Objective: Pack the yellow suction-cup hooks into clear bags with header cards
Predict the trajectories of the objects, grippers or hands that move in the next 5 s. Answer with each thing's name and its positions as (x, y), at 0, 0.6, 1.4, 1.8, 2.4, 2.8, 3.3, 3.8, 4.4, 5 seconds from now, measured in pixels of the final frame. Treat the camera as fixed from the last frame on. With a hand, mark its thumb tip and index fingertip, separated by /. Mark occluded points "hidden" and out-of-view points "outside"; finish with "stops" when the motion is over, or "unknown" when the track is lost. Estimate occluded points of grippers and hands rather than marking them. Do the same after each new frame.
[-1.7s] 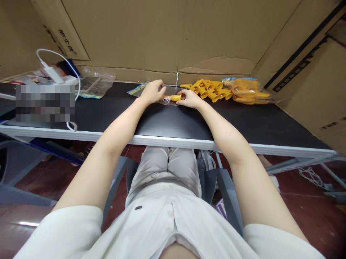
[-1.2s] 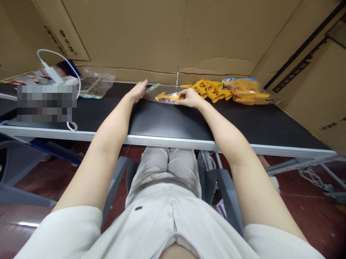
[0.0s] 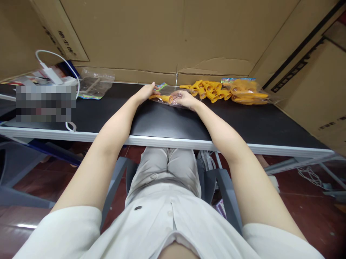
clear bag with header card: (170, 96) (169, 96) (161, 92) (157, 90) (163, 93) (168, 98) (169, 98) (169, 98) (166, 96) (162, 93)
yellow suction-cup hook: (163, 98) (159, 99) (149, 96) (148, 94) (152, 96) (159, 101) (161, 102) (160, 102) (152, 100) (151, 97)
yellow suction-cup hook: (189, 87) (189, 87) (189, 89) (190, 83) (178, 93) (170, 94) (168, 92) (167, 92) (159, 91) (153, 89)
yellow suction-cup hook: hidden hidden hidden hidden hidden hidden hidden (201, 94) (193, 92) (187, 98)
left hand: (160, 78)/(161, 90) (159, 80)/(159, 91) (144, 82)/(142, 87) (142, 86)/(141, 87) (148, 86)/(146, 90) (156, 87)/(154, 96) (158, 88)/(156, 97) (156, 88)/(155, 97) (149, 89)/(148, 94) (145, 92)/(140, 92)
right hand: (169, 104)/(170, 97) (170, 103)/(170, 97) (189, 95)/(192, 89) (191, 88)/(192, 85) (179, 98)/(179, 91) (176, 101)/(175, 95) (174, 97)/(172, 93) (180, 94)/(177, 93) (197, 95)/(196, 94) (189, 101)/(183, 97)

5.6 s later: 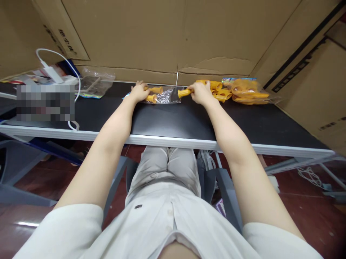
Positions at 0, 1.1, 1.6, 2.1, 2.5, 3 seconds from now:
clear bag with header card: (159, 95) (168, 98) stops
yellow suction-cup hook: (150, 99) (158, 102) stops
yellow suction-cup hook: (155, 90) (164, 94) hidden hidden hidden hidden
yellow suction-cup hook: (187, 92) (178, 93) (169, 93) (164, 91) (165, 92) hidden
left hand: (152, 90)/(150, 85) (163, 94)/(162, 94) (154, 86)/(151, 86) (152, 83)/(153, 85) stops
right hand: (192, 92)/(186, 91) (187, 95)/(184, 94) (176, 96)/(176, 93) (178, 98)/(174, 93) (177, 101)/(174, 93) unknown

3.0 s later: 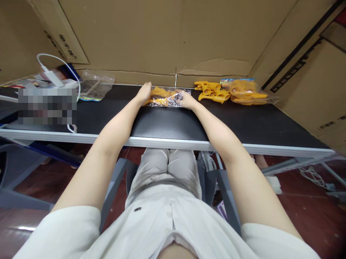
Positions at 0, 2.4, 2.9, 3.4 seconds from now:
left hand: (150, 82)/(152, 84) (159, 93)/(162, 94) (158, 94)/(160, 93) (149, 91)/(148, 94)

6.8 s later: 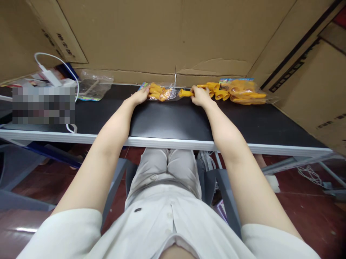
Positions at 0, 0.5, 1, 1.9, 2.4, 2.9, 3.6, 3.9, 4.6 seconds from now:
clear bag with header card: hidden (168, 95) (170, 96) (169, 97) (166, 96) (172, 107) (170, 106) (170, 109) (165, 110)
yellow suction-cup hook: (187, 94) (180, 94) (172, 95) hidden hidden hidden hidden hidden hidden
right hand: (193, 98)/(188, 94) (187, 97)/(184, 94) (179, 97)/(177, 91) (173, 103)/(170, 98) (179, 96)/(181, 95) (186, 92)/(188, 90) (186, 96)/(185, 92) (185, 97)/(183, 92) (176, 98)/(184, 96)

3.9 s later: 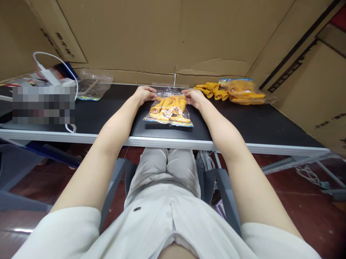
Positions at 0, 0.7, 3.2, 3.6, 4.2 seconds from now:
clear bag with header card: (170, 109) (164, 110) (241, 80) stops
clear bag with header card: (95, 85) (95, 85) (98, 85) (123, 89) (165, 95)
left hand: (156, 97)/(156, 92) (155, 97)/(155, 97) (121, 95)/(109, 93) unknown
right hand: (184, 97)/(182, 92) (175, 98)/(183, 96) (232, 79)/(240, 63) (204, 90)/(208, 82) (207, 92)/(206, 89)

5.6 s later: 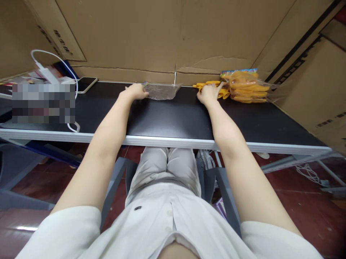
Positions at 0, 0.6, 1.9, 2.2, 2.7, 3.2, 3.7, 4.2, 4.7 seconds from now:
clear bag with header card: (160, 91) (160, 92) (152, 91) (145, 90) (158, 91) (167, 95) (173, 94) stops
yellow suction-cup hook: (202, 86) (203, 82) (181, 96) (181, 97) (185, 93) (174, 98) (175, 95) stops
left hand: (148, 95)/(147, 97) (145, 92)/(144, 94) (157, 91)/(155, 89) (169, 99)/(166, 96) (180, 99)/(185, 96) (152, 84)/(148, 83) (157, 77)/(159, 84) (159, 81)/(159, 92) (157, 77)/(160, 86)
right hand: (201, 93)/(200, 91) (205, 71)/(203, 80) (186, 102)/(187, 98) (186, 103)/(187, 99) (183, 98)/(183, 93) (180, 103)/(180, 100) (179, 102)/(181, 99) (176, 99)/(182, 96) (178, 98)/(182, 95)

